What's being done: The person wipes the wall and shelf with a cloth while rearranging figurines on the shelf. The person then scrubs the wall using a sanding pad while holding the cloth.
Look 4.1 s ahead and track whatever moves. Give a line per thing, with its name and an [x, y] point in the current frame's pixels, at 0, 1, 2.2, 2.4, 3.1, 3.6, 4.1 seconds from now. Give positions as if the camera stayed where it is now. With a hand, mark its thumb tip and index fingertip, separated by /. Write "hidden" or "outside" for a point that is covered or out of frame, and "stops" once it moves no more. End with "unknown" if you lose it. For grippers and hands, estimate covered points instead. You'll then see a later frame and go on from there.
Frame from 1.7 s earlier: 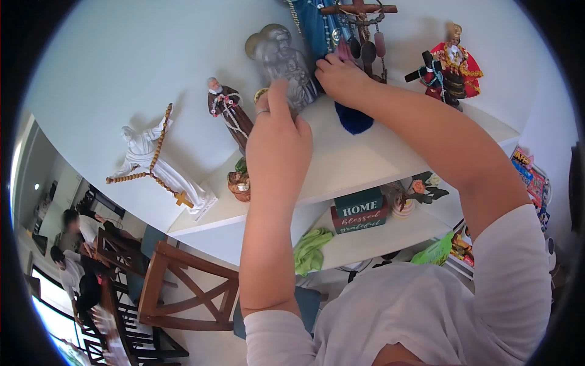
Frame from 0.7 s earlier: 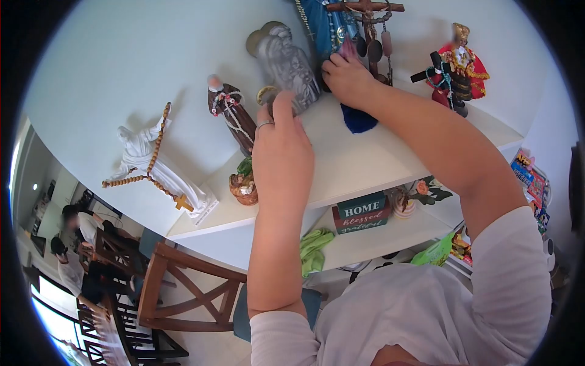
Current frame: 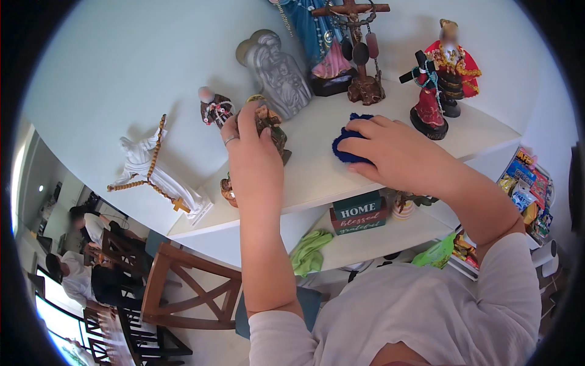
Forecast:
blue cloth: [351, 140] [364, 134] stops
small brown Holy Family figurine: [271, 131] [270, 103] stops
wooden crucifix: [359, 50] [359, 50] [347, 50] [328, 55] [276, 75] [277, 74] [293, 67]
left hand: [266, 131]/[254, 104] [375, 40]/[329, 30] [359, 38]/[344, 48] [337, 43]/[317, 55] [288, 54]/[266, 61] [293, 62]/[257, 59] [316, 58]/[258, 49]
right hand: [358, 168]/[349, 150] [363, 171]/[360, 151] [367, 174]/[364, 152] [365, 171]/[363, 150] [364, 171]/[364, 151] [365, 172]/[362, 151] [367, 172]/[366, 155]

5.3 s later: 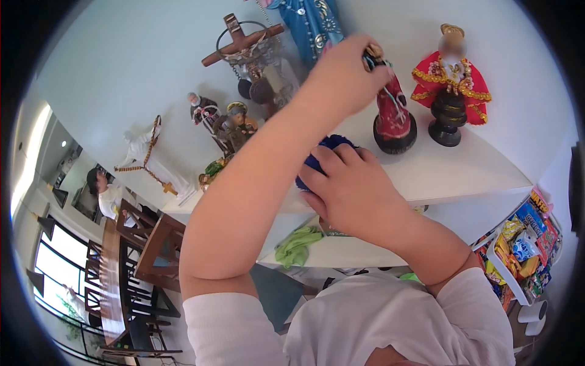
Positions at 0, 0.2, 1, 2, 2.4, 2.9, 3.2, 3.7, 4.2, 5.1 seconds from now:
blue cloth: [322, 156] [317, 159] [317, 158] [334, 152] [325, 156] [311, 162] [310, 162] [309, 161] [307, 162] [330, 124]
maroon-robed Nazareno figurine: [390, 105] [341, 84] [265, 142] stops
red-caped Santo Niño figurine: [450, 86] [450, 86] [450, 86] [450, 86] [457, 89] [389, 23] [158, 131] [202, 163] [197, 158] [195, 159]
left hand: [387, 72]/[372, 53] [333, 48]/[317, 36] [256, 120]/[246, 105] [397, 88]/[378, 35] [469, 92]/[452, 68] [376, 16]/outside [126, 132]/[128, 83] [196, 159]/[188, 146] [195, 153]/[178, 136] [283, 189]/[267, 180]
right hand: [313, 194]/[315, 174] [312, 194]/[315, 176] [316, 194]/[311, 173] [315, 197]/[315, 178] [320, 193]/[306, 169] [311, 193]/[312, 175] [310, 193]/[311, 175] [314, 195]/[305, 171] [310, 193]/[309, 175] [351, 132]/[338, 121]

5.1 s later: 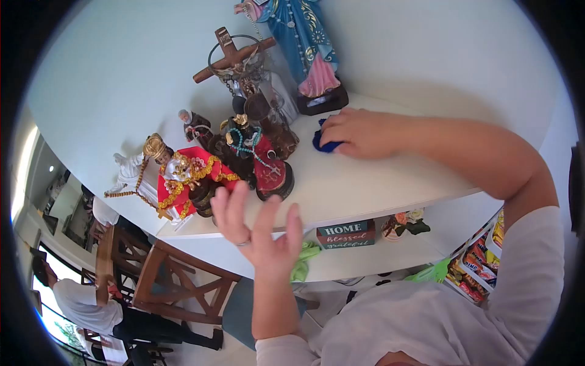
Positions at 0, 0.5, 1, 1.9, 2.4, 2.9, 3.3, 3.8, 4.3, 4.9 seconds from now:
blue cloth: [325, 136] [346, 88] outside outside [342, 15] [341, 21] outside outside [376, 23] outside
left hand: [289, 205]/[274, 197] [319, 207]/[315, 200] [321, 207]/[316, 197] [365, 97]/[357, 86] [353, 111]/[351, 98] [352, 112]/[349, 107] [353, 113]/[350, 109] [352, 111]/[348, 107] [353, 110]/[351, 104] [352, 111]/[350, 103]
right hand: [347, 143]/[333, 133] [350, 99]/[340, 85] [368, 16]/[354, 1] [352, 37]/[333, 20] [334, 44]/[325, 21] [351, 50]/[336, 33] [371, 20]/[347, 1] [388, 19]/[364, 14] [394, 39]/[379, 34] outside

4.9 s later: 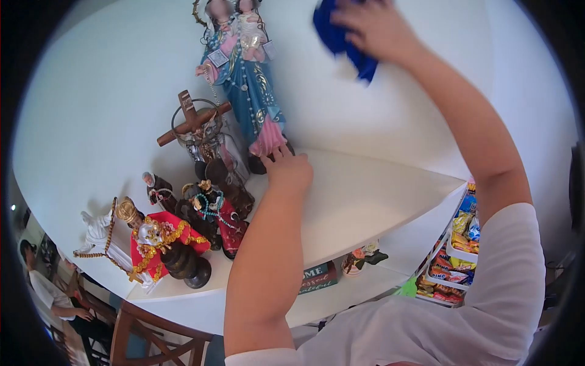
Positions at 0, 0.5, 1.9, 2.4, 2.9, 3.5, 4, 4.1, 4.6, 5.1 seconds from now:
blue cloth: [340, 32] [381, 113] [384, 134] [370, 192] [397, 180] [419, 182] [256, 350] outside outside outside
left hand: [300, 166]/[298, 158] [333, 111]/[328, 77] [359, 110]/[352, 100] [284, 345]/[284, 342] [281, 352]/[278, 352] outside outside outside outside outside
right hand: [353, 42]/[340, 21] [389, 136]/[363, 109] [343, 129]/[336, 115] [392, 186]/[365, 171] [410, 181]/[394, 167] [411, 191]/[404, 170] [273, 359]/[244, 350] outside/[220, 365] outside/[178, 364] outside

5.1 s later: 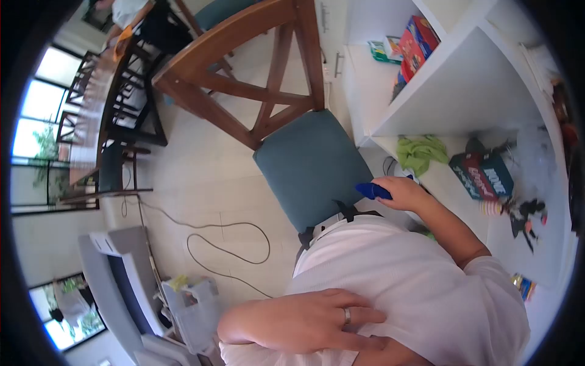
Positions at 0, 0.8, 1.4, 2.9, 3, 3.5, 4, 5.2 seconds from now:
blue cloth: [373, 190] [387, 238] [438, 267] [449, 269] [478, 270] hidden hidden hidden
dark green sanding pad: [399, 91] [399, 91] [401, 99] [424, 233] [455, 250] [532, 282] hidden hidden
left hand: [342, 341]/[375, 335] [306, 352]/[331, 354] [403, 96]/[394, 78] [430, 220]/[428, 214] [461, 232]/[459, 224] [544, 259]/[544, 249] unknown
right hand: [379, 199]/[374, 183] [384, 245]/[391, 236] [433, 269]/[439, 265] [454, 266]/[463, 261] [482, 270]/[487, 264] unknown

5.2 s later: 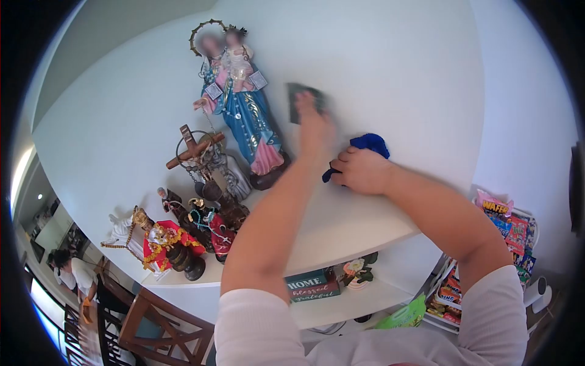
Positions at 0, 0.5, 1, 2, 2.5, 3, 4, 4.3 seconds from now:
blue cloth: [366, 148] [366, 148] [365, 148] [317, 95] [319, 105] [386, 14] [432, 98] [350, 220]
dark green sanding pad: [306, 102] [294, 61] [335, 40] [290, 146] [292, 145] [294, 143] [301, 142] [308, 141]
left hand: [325, 115]/[307, 93] [326, 71]/[303, 54] [339, 54]/[316, 32] [274, 134]/[291, 131] [274, 135]/[289, 136] [281, 132]/[294, 131] [286, 131]/[299, 133] [293, 129]/[299, 133]
right hand: [346, 181]/[340, 179] [347, 182]/[340, 180] [345, 182]/[341, 180] [306, 110]/[288, 102] [317, 117]/[303, 109] [414, 17]/outside [458, 85]/[439, 81] [363, 175]/[368, 188]

